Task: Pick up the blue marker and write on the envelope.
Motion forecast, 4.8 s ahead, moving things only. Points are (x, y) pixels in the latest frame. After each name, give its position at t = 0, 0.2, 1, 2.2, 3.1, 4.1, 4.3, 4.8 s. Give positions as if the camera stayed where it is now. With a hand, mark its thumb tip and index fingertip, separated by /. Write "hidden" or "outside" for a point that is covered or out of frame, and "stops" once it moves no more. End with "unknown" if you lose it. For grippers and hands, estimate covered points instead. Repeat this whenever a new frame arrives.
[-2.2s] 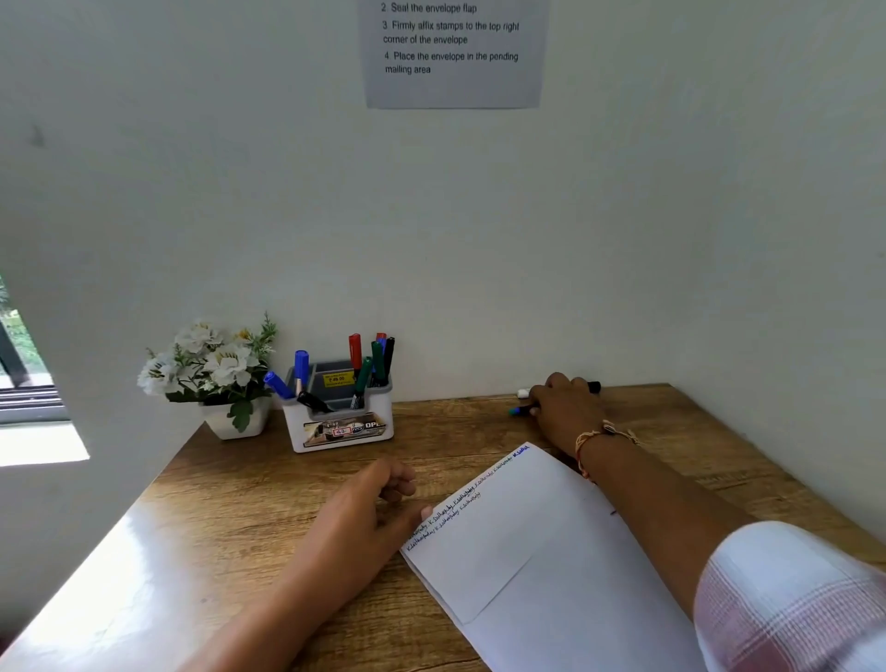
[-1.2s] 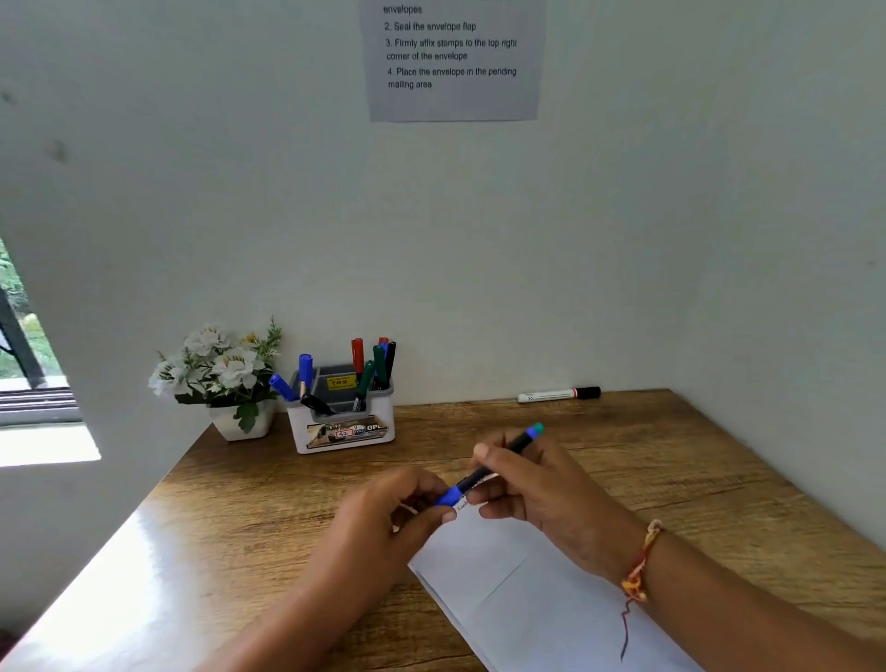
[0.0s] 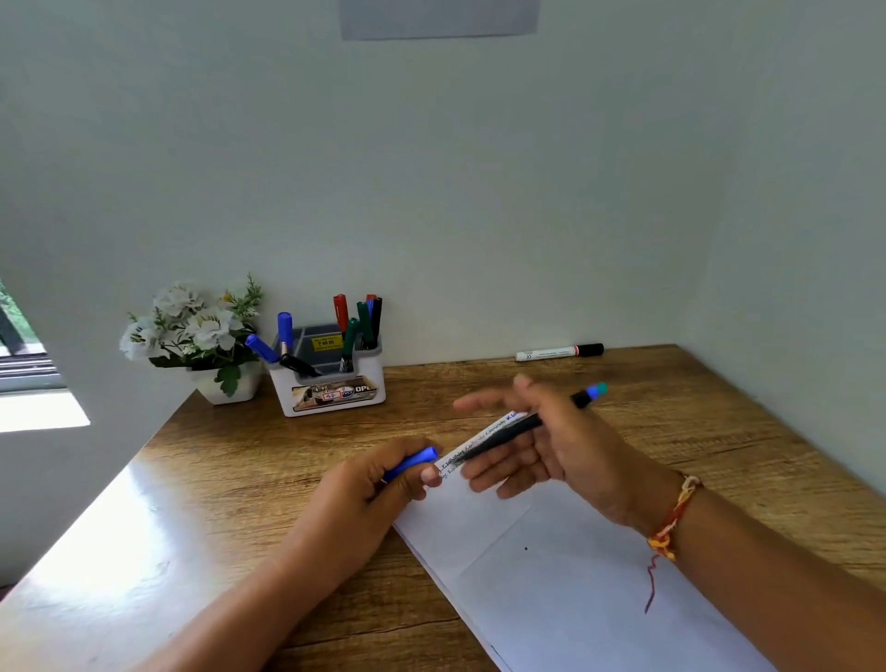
blue marker with black barrel: (527, 424) (551, 400) (534, 427) (532, 427) (536, 426) stops
blue marker cap: (411, 463) (404, 463) (403, 476) stops
left hand: (434, 473)/(445, 456) (430, 472)/(433, 455) (427, 478)/(433, 475) (429, 481)/(434, 478) (429, 476)/(433, 471) stops
right hand: (511, 362)/(452, 404) (563, 336)/(490, 413) (492, 450)/(484, 450) (489, 448)/(487, 450) (495, 445)/(492, 448) stops

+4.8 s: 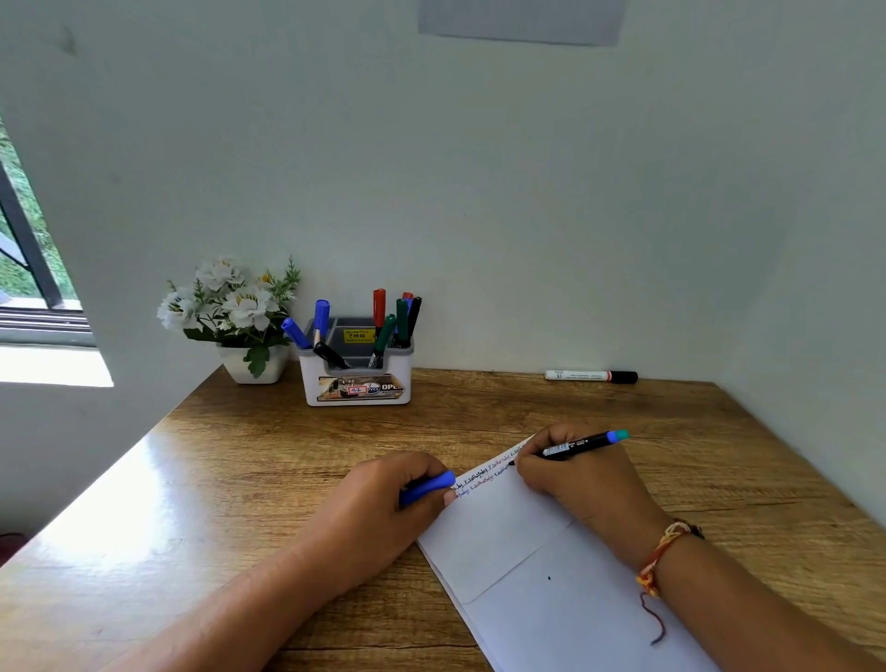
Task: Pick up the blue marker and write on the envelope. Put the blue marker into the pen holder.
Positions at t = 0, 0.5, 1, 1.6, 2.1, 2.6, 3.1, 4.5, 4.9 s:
blue marker with black barrel: (572, 448) (576, 444) (578, 442) (577, 442) (573, 429) (554, 451) (530, 465) (350, 297) (348, 297)
blue marker cap: (428, 488) (428, 487) (427, 487) (428, 487) (428, 487) (431, 482) (442, 485) (307, 280) (314, 262)
left hand: (453, 488)/(456, 482) (453, 490)/(457, 483) (455, 488)/(458, 482) (453, 489)/(457, 483) (453, 489)/(460, 485) (455, 491)/(460, 489) (461, 497)/(473, 478) (336, 293)/(320, 270) (333, 277)/(309, 242)
right hand: (527, 460)/(523, 462) (528, 461)/(527, 461) (531, 459)/(529, 459) (529, 457)/(529, 461) (514, 429)/(502, 427) (505, 434)/(478, 462) (472, 461)/(481, 465) (480, 452)/(474, 417) (476, 457)/(473, 417)

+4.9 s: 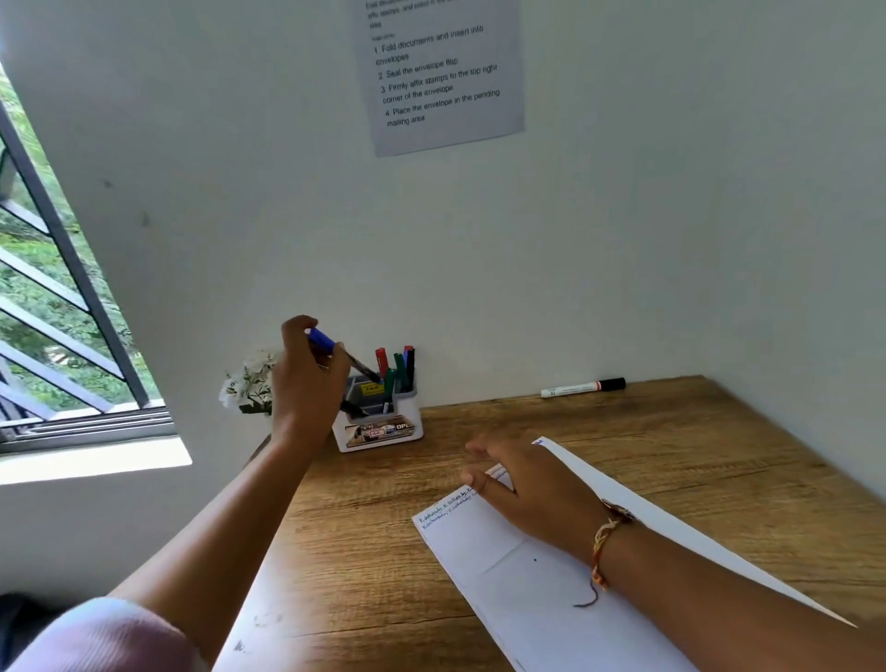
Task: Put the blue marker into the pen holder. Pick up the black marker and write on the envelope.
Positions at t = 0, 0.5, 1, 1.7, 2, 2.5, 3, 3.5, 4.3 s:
blue marker with black barrel: (350, 360) (360, 379) (369, 396) stops
blue marker cap: (321, 339) (345, 367) (366, 392) stops
black marker with white barrel: (583, 388) (583, 388) (583, 388) (583, 388) (580, 388) (525, 372) (508, 430) (541, 455) (575, 420)
black marker cap: (612, 384) (612, 384) (612, 384) (612, 384) (619, 383) (560, 415) (471, 464) (484, 471) (453, 466)
left hand: (337, 348)/(316, 326) (368, 380)/(365, 382) (468, 477)/(469, 472) (476, 495)/(476, 477) (474, 492)/(476, 475) (475, 490)/(476, 472) (487, 474)/(487, 464) (496, 480)/(512, 469) (476, 463)/(483, 455)
right hand: (464, 469)/(464, 438) (465, 475)/(466, 449) (477, 476)/(473, 458) (556, 396)/(554, 380) (561, 394)/(556, 385) (523, 375)/(525, 373) (518, 403)/(511, 409) (496, 443)/(486, 454) (539, 389)/(517, 426)

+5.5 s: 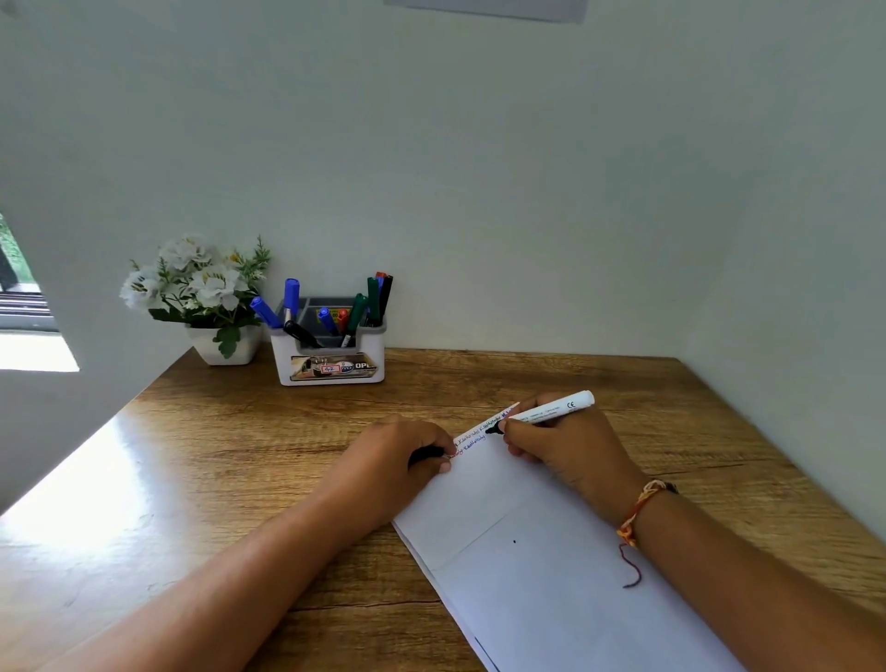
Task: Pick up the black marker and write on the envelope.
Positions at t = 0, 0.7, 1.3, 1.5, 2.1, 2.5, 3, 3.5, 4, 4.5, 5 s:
black marker with white barrel: (544, 412) (543, 412) (549, 409) (545, 412) (550, 411) (550, 409) (553, 407) (556, 406) (561, 403) stops
right hand: (511, 430)/(511, 438) (508, 424)/(516, 443) (512, 422)/(520, 442) (511, 426)/(521, 445) (514, 424)/(525, 443) (513, 422)/(527, 442) (516, 418)/(531, 446) (517, 417)/(531, 446) (520, 411)/(535, 447) (521, 409)/(535, 444) (525, 409)/(541, 448)

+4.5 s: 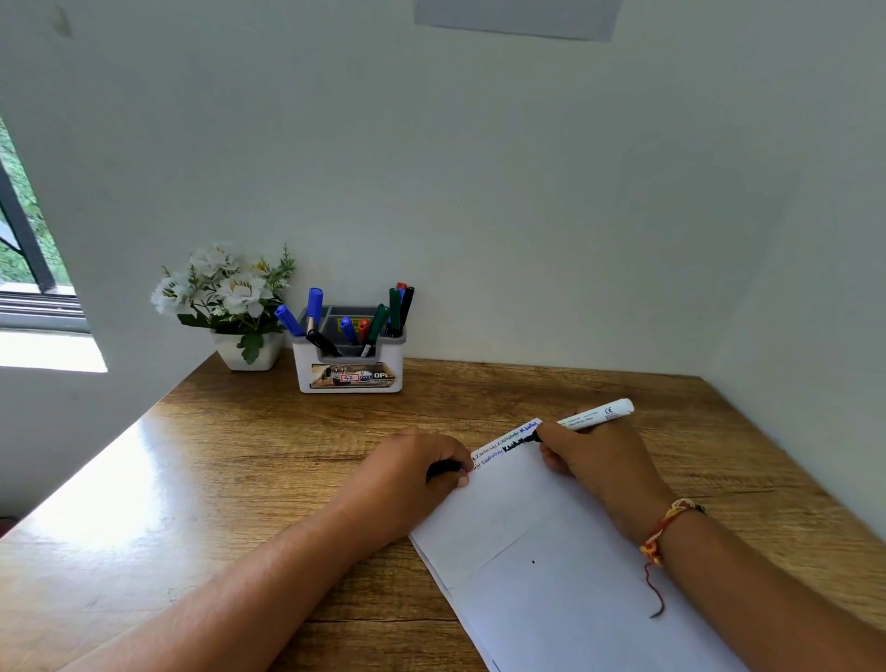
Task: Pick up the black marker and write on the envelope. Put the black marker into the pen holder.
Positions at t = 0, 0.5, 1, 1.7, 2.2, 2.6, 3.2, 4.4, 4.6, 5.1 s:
black marker with white barrel: (584, 420) (585, 419) (585, 419) (587, 418) (596, 415) (588, 402) (579, 410) (551, 420) (524, 374) (463, 302)
black marker cap: (444, 468) (444, 468) (445, 467) (445, 467) (444, 469) (454, 442) (465, 423) (479, 427) (487, 421) (505, 301)
left hand: (463, 469)/(477, 460) (463, 469)/(476, 458) (463, 470)/(476, 458) (463, 468)/(476, 459) (464, 470)/(478, 459) (476, 446)/(488, 422) (472, 440)/(482, 415) (477, 437)/(494, 420) (483, 437)/(490, 423) (411, 389)/(399, 366)
right hand: (540, 424)/(555, 461) (544, 425)/(562, 466) (543, 425)/(560, 463) (544, 426)/(556, 460) (552, 417)/(550, 438) (545, 398)/(541, 393) (554, 386)/(522, 407) (511, 415)/(510, 418) (496, 432)/(487, 407) (472, 291)/(467, 296)

